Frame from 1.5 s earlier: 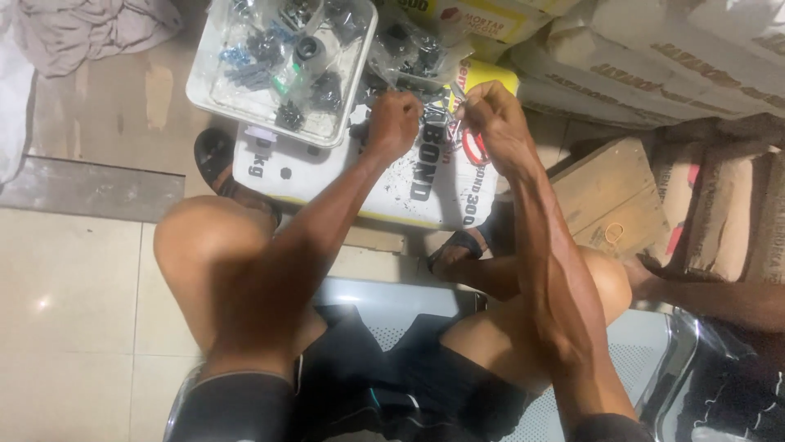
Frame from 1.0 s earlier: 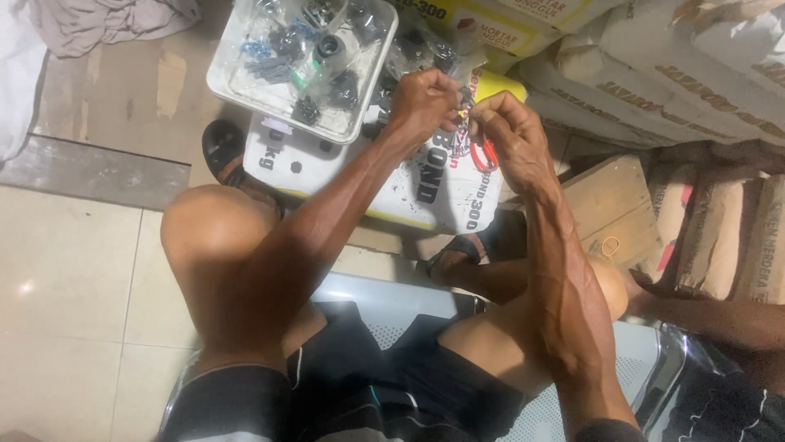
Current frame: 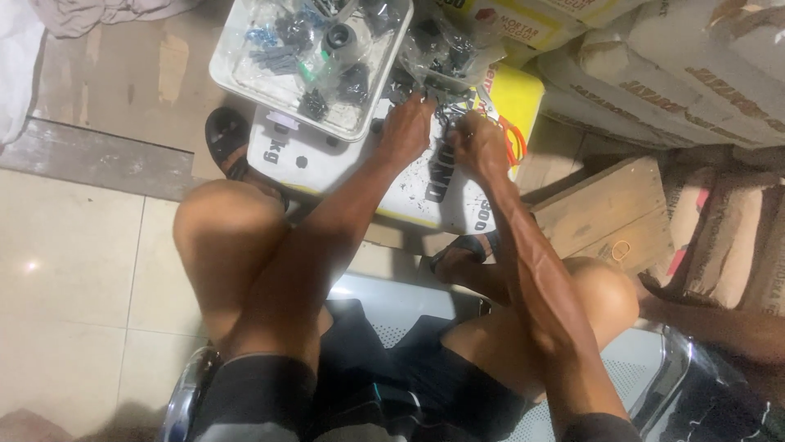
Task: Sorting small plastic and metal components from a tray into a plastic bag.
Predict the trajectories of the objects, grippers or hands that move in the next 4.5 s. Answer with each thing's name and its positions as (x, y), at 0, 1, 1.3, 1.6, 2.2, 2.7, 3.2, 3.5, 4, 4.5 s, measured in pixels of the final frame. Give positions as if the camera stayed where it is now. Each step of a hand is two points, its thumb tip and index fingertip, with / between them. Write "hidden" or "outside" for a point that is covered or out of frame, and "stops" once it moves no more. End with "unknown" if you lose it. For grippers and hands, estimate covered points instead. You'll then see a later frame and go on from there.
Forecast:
bunch of small metal and plastic components: (485, 102) (483, 116) (460, 112) (458, 112) (457, 113) (466, 123) (476, 134) (482, 141) (486, 134) (506, 125)
left hand: (423, 115)/(428, 113) (448, 108)/(453, 100) (446, 103)/(449, 96) (442, 102)/(444, 95) (449, 113)/(455, 115) (413, 117)/(416, 121) (420, 115)/(416, 124) (418, 122)/(416, 132) (433, 101)/(435, 95) (476, 94)/(474, 88)
right hand: (453, 140)/(453, 134) (487, 121)/(483, 114) (471, 117)/(468, 108) (471, 117)/(466, 109) (465, 113)/(463, 115) (479, 146)/(472, 144) (475, 150)/(466, 146) (484, 134)/(482, 132) (487, 129)/(483, 118) (516, 133)/(509, 110)

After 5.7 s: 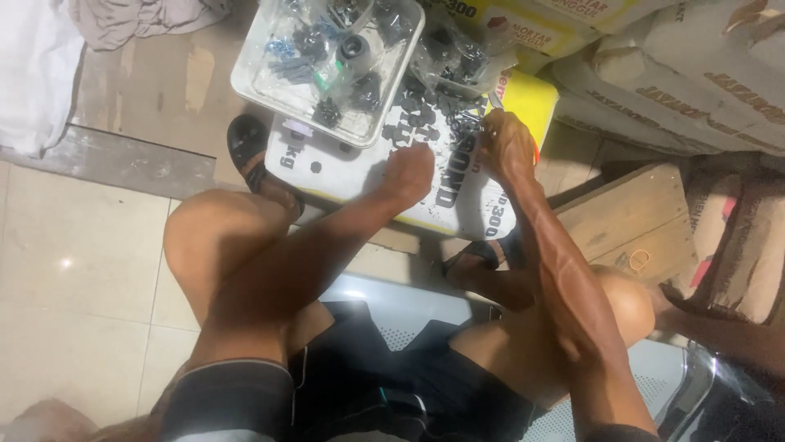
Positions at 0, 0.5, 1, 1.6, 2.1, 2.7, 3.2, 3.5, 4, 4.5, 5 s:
bunch of small metal and plastic components: hidden hidden (492, 132) (485, 118) (484, 121) hidden hidden hidden (473, 144) stops
left hand: (422, 170)/(421, 159) (423, 131)/(425, 127) (441, 122)/(443, 128) (461, 100)/(466, 101) (481, 106)/(484, 115) (416, 130)/(420, 122) (426, 115)/(429, 119) (438, 120)/(440, 127) (456, 123)/(460, 123) (465, 123)/(468, 126) (465, 118)/(462, 135)
right hand: (487, 137)/(485, 129) (485, 153)/(479, 152) (501, 137)/(492, 131) (496, 120)/(489, 108) (486, 116)/(492, 116) (483, 149)/(479, 144) (494, 154)/(495, 150) (496, 156)/(497, 155) (481, 143)/(476, 143) (481, 142)/(478, 152) (478, 140)/(479, 151)

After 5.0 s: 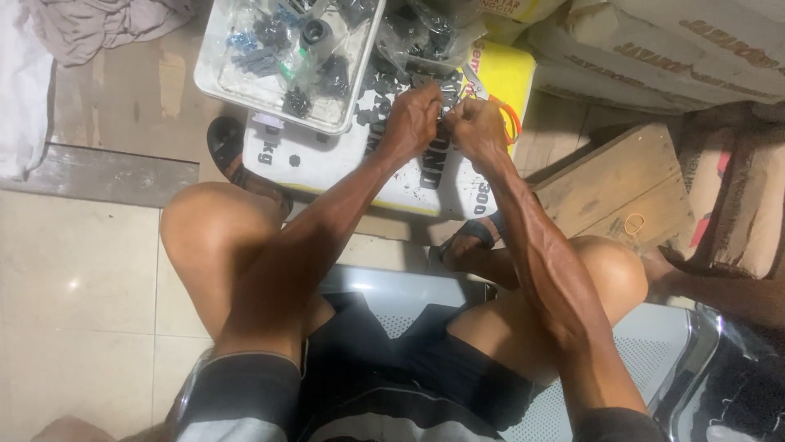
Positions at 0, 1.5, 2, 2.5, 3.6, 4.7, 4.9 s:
left hand: (435, 93)/(433, 111) (398, 108)/(402, 118) (415, 99)/(420, 104) (430, 104)/(435, 99) (405, 101)/(411, 113) (396, 121)/(398, 117) (420, 112)/(419, 113)
right hand: (451, 115)/(452, 125) (480, 129)/(478, 128) (472, 125)/(476, 123) (451, 116)/(448, 124) (441, 105)/(445, 108) (478, 122)/(482, 115) (475, 119)/(484, 120)

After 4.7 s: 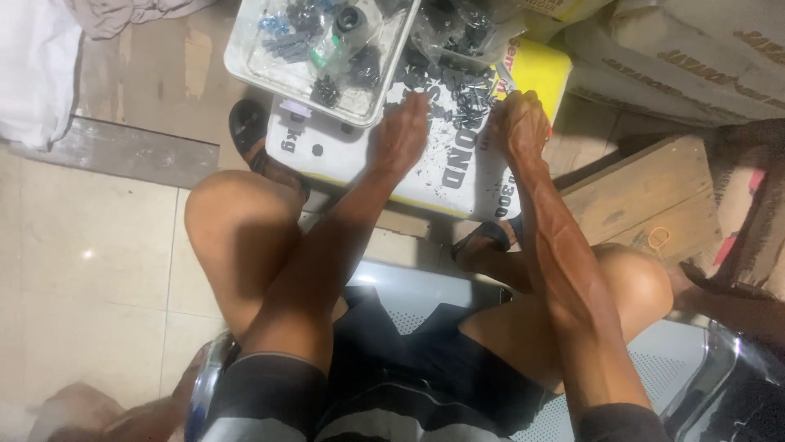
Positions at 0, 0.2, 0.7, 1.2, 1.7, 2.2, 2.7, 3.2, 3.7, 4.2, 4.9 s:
bunch of small metal and plastic components: hidden hidden (494, 94) (486, 93) (477, 65) hidden hidden hidden (526, 93) (486, 87) hidden
left hand: (417, 113)/(419, 108) (442, 105)/(441, 106) (454, 80)/(457, 83) (472, 86)/(483, 87) (467, 61)/(469, 70) (411, 133)/(418, 126) (417, 166)/(416, 168) (419, 80)/(421, 74) (450, 87)/(456, 91) (469, 87)/(471, 85) (451, 91)/(461, 91)
right hand: (500, 119)/(505, 111) (498, 116)/(507, 117) (497, 102)/(491, 114) (497, 99)/(489, 112) (484, 73)/(483, 64) (508, 85)/(495, 76) (509, 95)/(502, 108) (530, 91)/(528, 100) (524, 94)/(523, 91) (494, 89)/(484, 89) (480, 85)/(480, 87)

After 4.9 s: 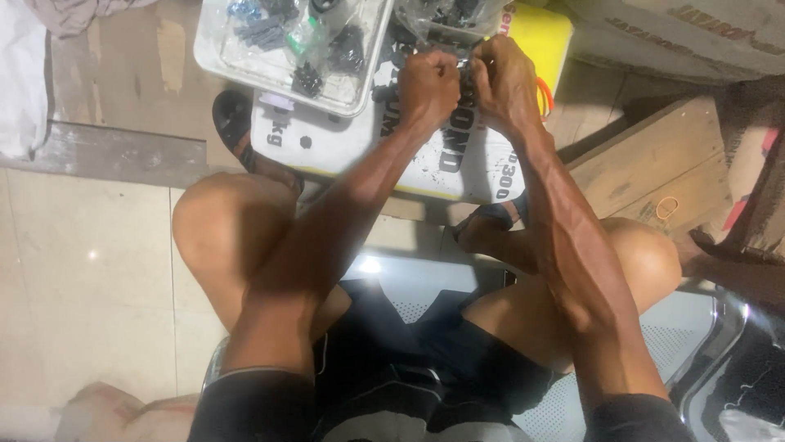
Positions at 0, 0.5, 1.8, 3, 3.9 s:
bunch of small metal and plastic components: hidden hidden (519, 79) (493, 68) hidden
left hand: (451, 70)/(462, 68) (413, 111)/(419, 112) (426, 65)/(431, 68) (483, 57)/(492, 53) (467, 23)/(467, 10)
right hand: (483, 62)/(483, 64) (501, 71)/(489, 76) (530, 65)/(527, 72) (499, 71)/(492, 62) (463, 97)/(457, 98)

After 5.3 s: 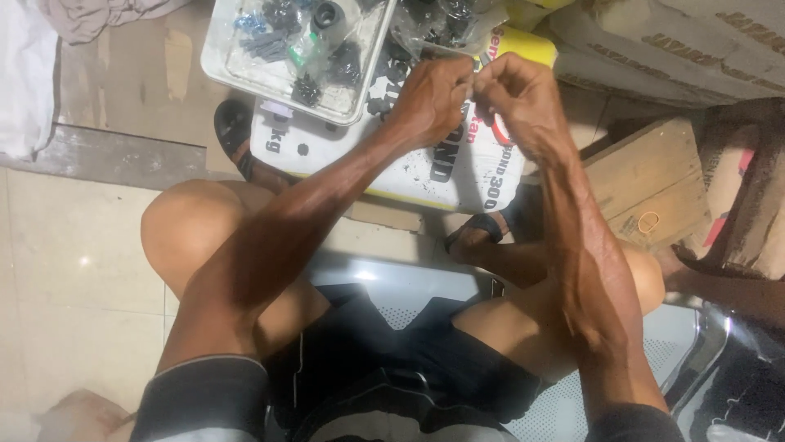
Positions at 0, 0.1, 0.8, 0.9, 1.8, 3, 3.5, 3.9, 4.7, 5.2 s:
bunch of small metal and plastic components: (475, 83) (470, 90) (471, 104) hidden hidden (464, 89) (482, 104) (488, 115) (516, 102) (496, 84)
left hand: (457, 85)/(459, 99) (455, 87)/(458, 101) (442, 74)/(448, 67) (416, 76)/(429, 75) (438, 96)/(441, 93) (453, 78)/(454, 89) (420, 92)/(416, 103) (445, 114)/(447, 117) (433, 113)/(437, 104) (501, 69)/(482, 78)
right hand: (484, 83)/(479, 88) (478, 84)/(475, 91) (486, 116)/(473, 108) (509, 112)/(497, 109) (497, 95)/(485, 109) (461, 93)/(463, 91) (490, 111)/(486, 105) (483, 115)/(484, 107) (522, 98)/(521, 104) (492, 98)/(491, 62)

